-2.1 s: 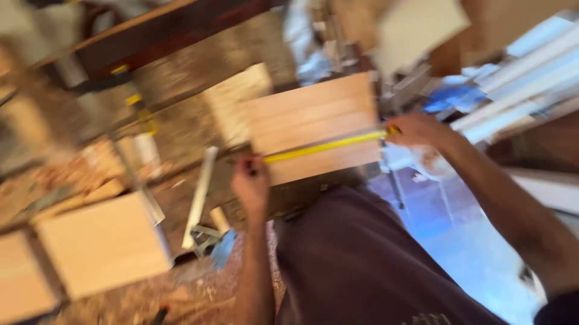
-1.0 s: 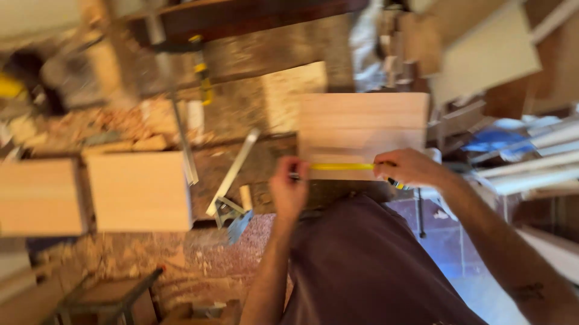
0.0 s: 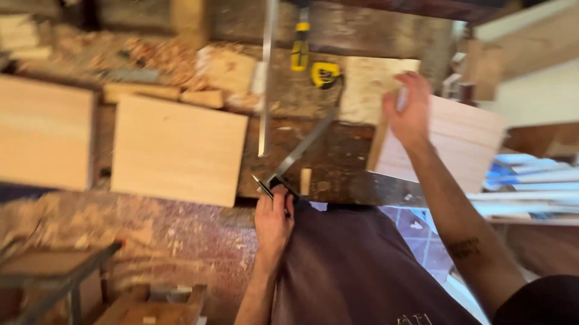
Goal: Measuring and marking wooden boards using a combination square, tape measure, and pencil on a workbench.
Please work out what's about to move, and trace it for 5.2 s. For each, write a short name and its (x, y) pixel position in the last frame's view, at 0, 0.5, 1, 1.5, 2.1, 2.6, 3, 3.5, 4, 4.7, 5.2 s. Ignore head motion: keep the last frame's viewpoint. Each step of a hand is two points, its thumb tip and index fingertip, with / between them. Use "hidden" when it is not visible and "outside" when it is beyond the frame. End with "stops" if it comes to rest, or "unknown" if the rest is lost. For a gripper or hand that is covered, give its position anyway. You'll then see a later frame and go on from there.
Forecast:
black pencil: (268, 191) (384, 171) (379, 207) (288, 294) (297, 258) (369, 157) (355, 180) (289, 185) (271, 184) (347, 182) (346, 173)
metal combination square: (291, 162) (308, 161) (308, 161) (308, 161) (308, 161) (308, 161) (308, 161) (311, 164) (297, 169) (385, 150) (386, 140)
plain light wooden board: (441, 144) (440, 140) (421, 193) (332, 233) (340, 211) (410, 156) (369, 140) stops
wooden board with dark stripe: hidden hidden (446, 125) (443, 143) (511, 145) (515, 147) (441, 145) (434, 144) stops
left hand: (288, 195)/(283, 195) (400, 183)/(397, 169) (395, 198)/(381, 193) (297, 278)/(289, 272) (305, 244)/(300, 242) (387, 154)/(378, 151) (366, 177)/(365, 175) (312, 183)/(297, 174) (291, 189)/(283, 184) (377, 186)/(369, 182) (378, 176)/(370, 177)
right hand: (389, 95)/(396, 78) (477, 160)/(491, 160) (497, 194)/(476, 199) (492, 145)/(485, 146) outside outside/(570, 160) (520, 140)/(504, 144) (560, 157)/(523, 159) (487, 183)/(490, 176) (395, 196)/(397, 170) (391, 187)/(388, 155)

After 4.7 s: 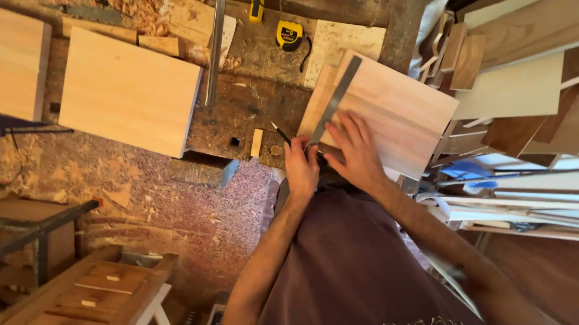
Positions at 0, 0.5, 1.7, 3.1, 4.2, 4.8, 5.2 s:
black pencil: (284, 137) (285, 128) (285, 123) (335, 62) (326, 95) (289, 147) (297, 143)
metal combination square: (329, 110) (330, 98) (329, 97) (340, 81) (336, 91) (329, 106) (328, 105)
left hand: (315, 145)/(307, 139) (318, 136)/(308, 135) (320, 135)/(309, 132) (334, 72)/(336, 62) (321, 111)/(323, 98) (291, 158)/(287, 154) (312, 143)/(304, 149)
right hand: (324, 152)/(326, 123) (327, 146)/(324, 111) (327, 144)/(322, 106) (330, 143)/(328, 108) stops

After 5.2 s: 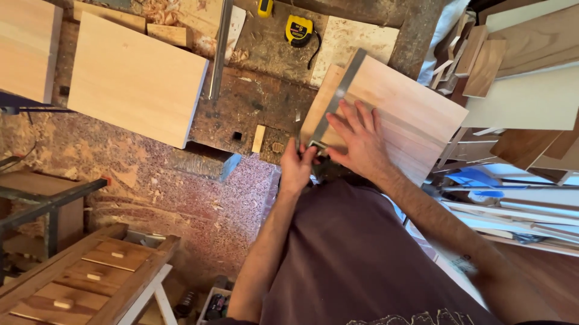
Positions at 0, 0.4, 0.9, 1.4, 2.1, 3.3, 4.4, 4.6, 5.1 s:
yellow tape measure: (299, 30) (299, 30) (287, 36) (333, 161) (479, 184) (481, 176) (496, 165) stops
black pencil: (298, 144) (214, 162) (193, 133) (312, 129) (330, 106) (339, 94) (340, 86) (342, 86) (333, 81)
metal combination square: (332, 108) (243, 132) (228, 115) stops
left hand: (313, 146)/(304, 151) (233, 166)/(227, 171) (213, 138)/(201, 148) (325, 150)/(310, 148) (340, 119)/(332, 121) (347, 110)/(339, 110) (349, 102)/(344, 104) (350, 103)/(344, 105) (339, 97)/(334, 99)
right hand: (330, 151)/(328, 116) (321, 49)/(323, 27) (283, 55)/(294, 22) (323, 172)/(328, 150) (459, 182)/(455, 186) (469, 171)/(462, 177) (485, 159)/(477, 168) (476, 161)/(472, 171) (481, 159)/(476, 168)

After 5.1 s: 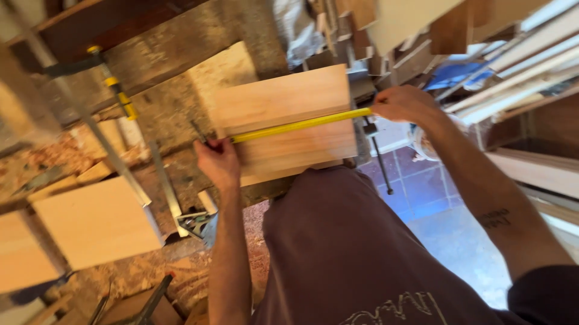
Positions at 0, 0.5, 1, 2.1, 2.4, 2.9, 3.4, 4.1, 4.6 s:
yellow tape measure: (380, 107) (380, 110) (380, 111) (375, 95) (375, 92) (375, 87) (375, 80) (380, 84) (378, 85)
black pencil: (202, 135) (203, 135) (202, 133) (192, 114) (191, 114) (192, 113) (194, 108) (198, 105) (198, 104)
left hand: (220, 141)/(214, 148) (225, 142)/(215, 145) (224, 143)/(215, 146) (215, 123)/(208, 130) (215, 121)/(205, 128) (215, 119)/(206, 128) (214, 113)/(206, 121) (222, 116)/(210, 119) (221, 117)/(211, 118)
right hand: (368, 107)/(377, 112) (374, 109)/(376, 113) (376, 107)/(375, 113) (366, 95)/(373, 96) (367, 93)/(373, 92) (366, 88)/(375, 96) (368, 81)/(372, 88) (372, 78)/(384, 90) (376, 79)/(379, 91)

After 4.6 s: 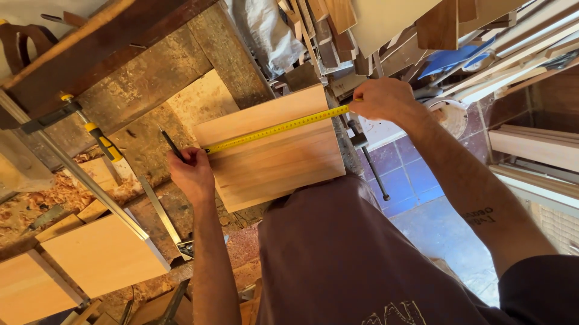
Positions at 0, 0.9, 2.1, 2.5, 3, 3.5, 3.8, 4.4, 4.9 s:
yellow tape measure: (357, 105) (246, 181) (154, 143) stops
black pencil: (174, 146) (183, 242) (164, 253) (180, 247) (220, 218) (232, 230) (207, 210) (197, 205) outside
metal combination square: (169, 226) (169, 226) (165, 229) (168, 239) stops
wooden board with dark stripe: (271, 146) (271, 146) (271, 150) (276, 145) (271, 159) (335, 144) (378, 112) (322, 115) (337, 101)
wooden board with dark knot: hidden hidden hidden hidden hidden (227, 181) (249, 192) (257, 183) (169, 295)
left hand: (199, 155)/(188, 159) (197, 247)/(191, 258) (184, 256)/(168, 264) (200, 251)/(183, 251) (236, 227)/(225, 224) (247, 239)/(237, 236) (235, 215)/(222, 220) (229, 198)/(216, 207) outside
right hand: (353, 103)/(358, 112) (212, 207)/(219, 195) (305, 151)/(324, 137) (313, 148)/(330, 135) (331, 138)/(341, 136) (386, 129)/(395, 136) (416, 137)/(411, 138) (355, 136)/(347, 138) (399, 127)/(394, 118)

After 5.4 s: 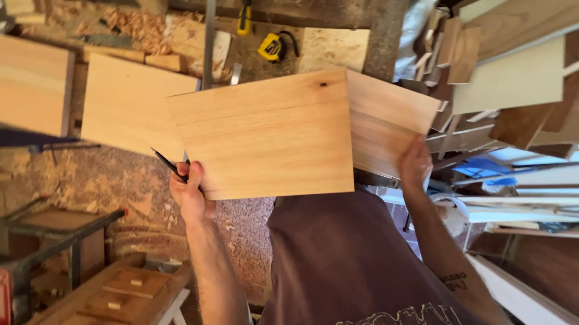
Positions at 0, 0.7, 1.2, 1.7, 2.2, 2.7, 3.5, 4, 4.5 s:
black pencil: (169, 164) (181, 95) (270, 108) (198, 148) (179, 156) (239, 167) (258, 155) (258, 154) (260, 102)
metal combination square: (235, 75) (235, 75) (235, 75) (204, 125) (199, 136) (258, 131) (281, 111) stops
wooden board with dark stripe: (382, 124) (369, 103) hidden hidden hidden hidden hidden hidden hidden
wooden board with dark knot: (267, 135) (336, 138) (356, 123) stops
left hand: (194, 158)/(184, 171) (233, 140)/(209, 123) (286, 122)/(281, 123) (222, 161)/(202, 157) (203, 163)/(189, 163) (261, 169)/(247, 174) (279, 162)/(267, 167) (278, 162)/(266, 168) (264, 108)/(260, 100)
right hand: (424, 137)/(417, 144) (407, 171)/(421, 149) (405, 144)/(412, 137) (339, 158)/(337, 150) (284, 175)/(281, 169) (274, 166)/(275, 143) (283, 152)/(285, 115) (282, 154)/(283, 116) (285, 156)/(287, 113)

